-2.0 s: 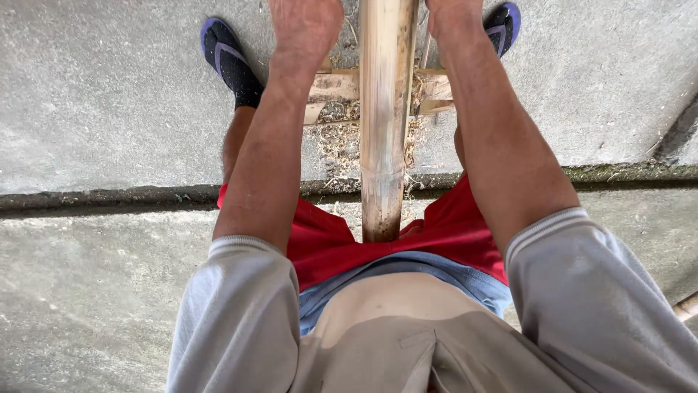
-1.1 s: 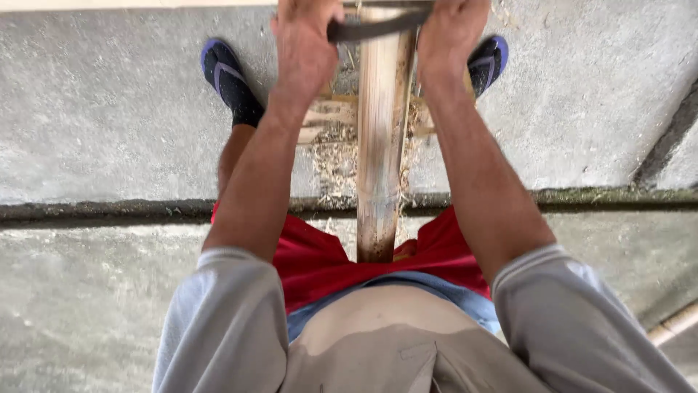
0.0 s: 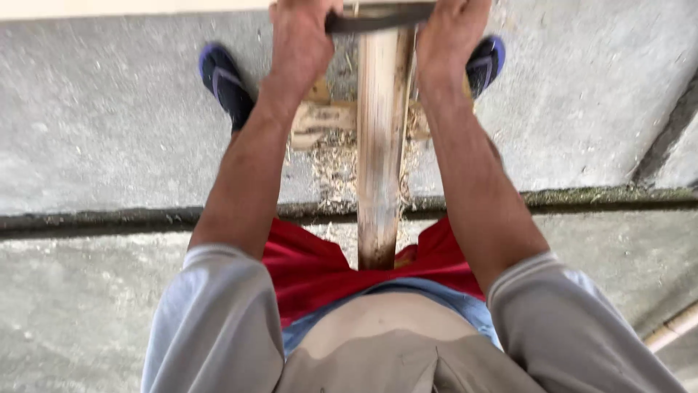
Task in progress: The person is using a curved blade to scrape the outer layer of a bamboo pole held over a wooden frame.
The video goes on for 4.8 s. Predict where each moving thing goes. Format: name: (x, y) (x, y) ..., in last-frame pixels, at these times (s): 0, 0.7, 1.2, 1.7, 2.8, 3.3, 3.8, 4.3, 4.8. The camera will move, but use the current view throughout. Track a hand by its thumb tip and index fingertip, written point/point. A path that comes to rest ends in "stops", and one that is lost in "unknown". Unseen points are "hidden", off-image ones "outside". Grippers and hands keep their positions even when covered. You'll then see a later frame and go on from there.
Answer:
curved metal blade: (377, 21) (261, 80) (286, 105) (277, 93) (252, 103) (276, 75) (327, 76) (344, 92) (347, 143)
partly scraped bamboo pole: (383, 115) (366, 116) (350, 109) (344, 81) (346, 70) (352, 86) (350, 130) stops
left hand: (320, 26)/(331, 21) (283, 73)/(282, 74) (280, 141)/(280, 148) (278, 133)/(278, 142) (256, 157)/(258, 162) (266, 123)/(266, 129) (314, 96)/(310, 100) (316, 111)/(309, 116) (322, 159)/(312, 160)
right hand: (462, 17)/(453, 17) (365, 67)/(391, 51) (345, 113)/(399, 61) (352, 131)/(383, 82) (337, 125)/(343, 80) (351, 120)/(354, 88) (403, 68)/(405, 69) (398, 81)/(402, 78) (392, 140)/(396, 131)

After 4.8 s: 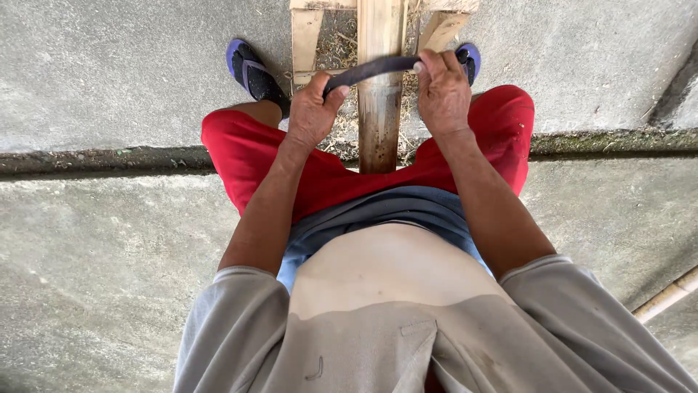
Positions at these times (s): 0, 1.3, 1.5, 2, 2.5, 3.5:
curved metal blade: (371, 69) (303, 42) (307, 44) (311, 44) (305, 82) (320, 95)
partly scraped bamboo pole: (381, 49) (379, 58) (381, 54) (384, 22) (382, 14) (374, 7)
left hand: (346, 88)/(335, 90) (303, 85)/(304, 95) (305, 87)/(307, 98) (305, 96)/(305, 105) (302, 136)/(302, 141) (315, 137)/(313, 142)
right hand: (419, 64)/(422, 54) (357, 138)/(388, 106) (357, 134)/(397, 101) (363, 132)/(399, 100) (364, 150)/(408, 114) (367, 148)/(405, 110)

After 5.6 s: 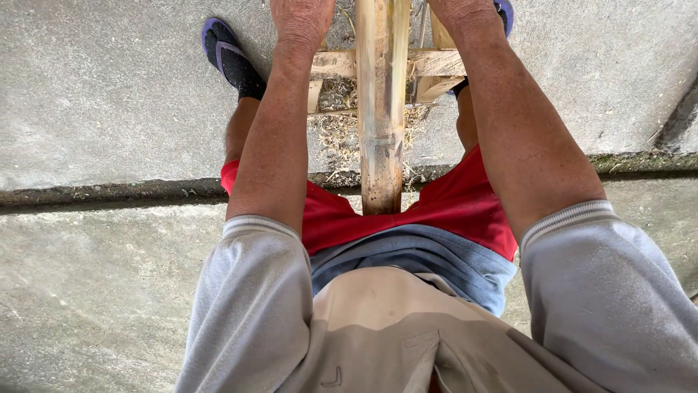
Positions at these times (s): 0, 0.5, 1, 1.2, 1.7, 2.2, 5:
curved metal blade: hidden (368, 45) (363, 133) (366, 79) hidden hidden hidden
left hand: outside (344, 61)/(334, 55) (345, 143)/(333, 142) (344, 91)/(335, 95) unknown

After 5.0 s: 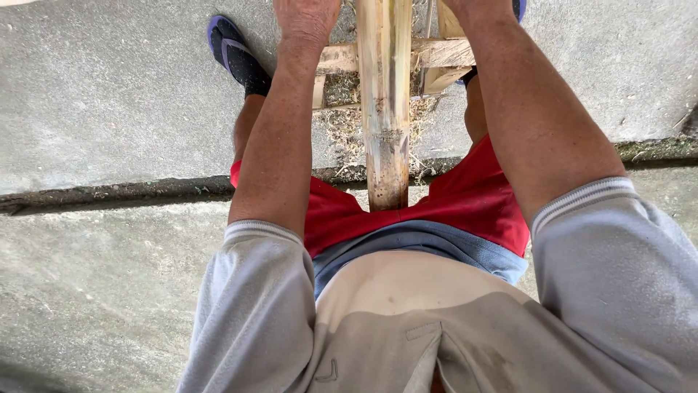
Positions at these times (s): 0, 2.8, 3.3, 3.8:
right hand: (434, 4)/(442, 5) outside outside outside

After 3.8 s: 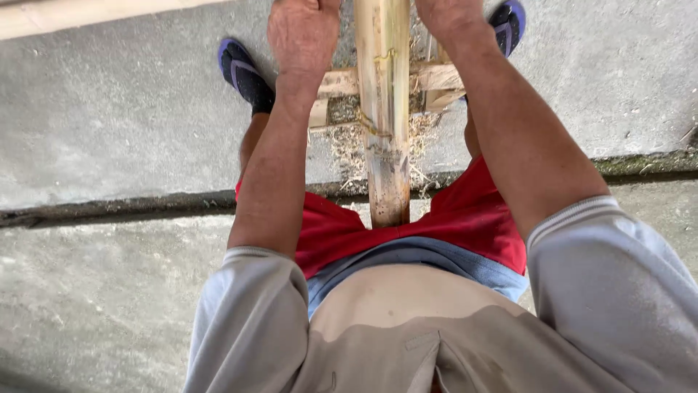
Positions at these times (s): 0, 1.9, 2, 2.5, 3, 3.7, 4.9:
curved metal blade: hidden (367, 52) (370, 92) (366, 81) (341, 58) (362, 85) (369, 155)
left hand: outside/(320, 14) (343, 72)/(329, 80) (345, 112)/(333, 122) (345, 105)/(332, 112) (339, 76)/(324, 82) (342, 112)/(330, 119) (350, 164)/(336, 167)

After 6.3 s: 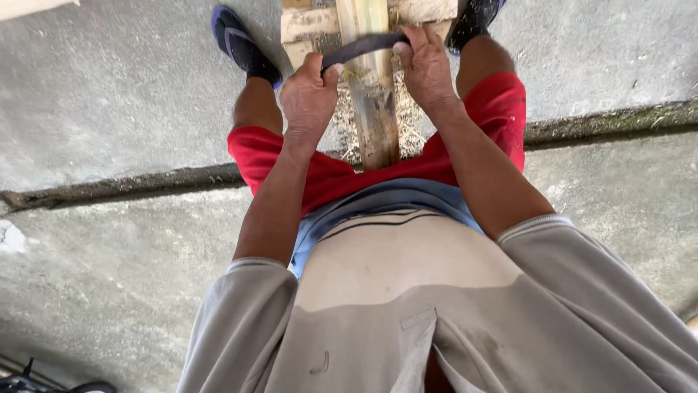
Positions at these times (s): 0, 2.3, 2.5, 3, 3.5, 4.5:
curved metal blade: (361, 46) hidden outside (352, 45) (336, 8) outside
left hand: (338, 73)/(322, 75) outside outside (335, 62)/(328, 64) outside outside
right hand: (395, 55)/(403, 50) outside outside (391, 38)/(403, 23) outside outside

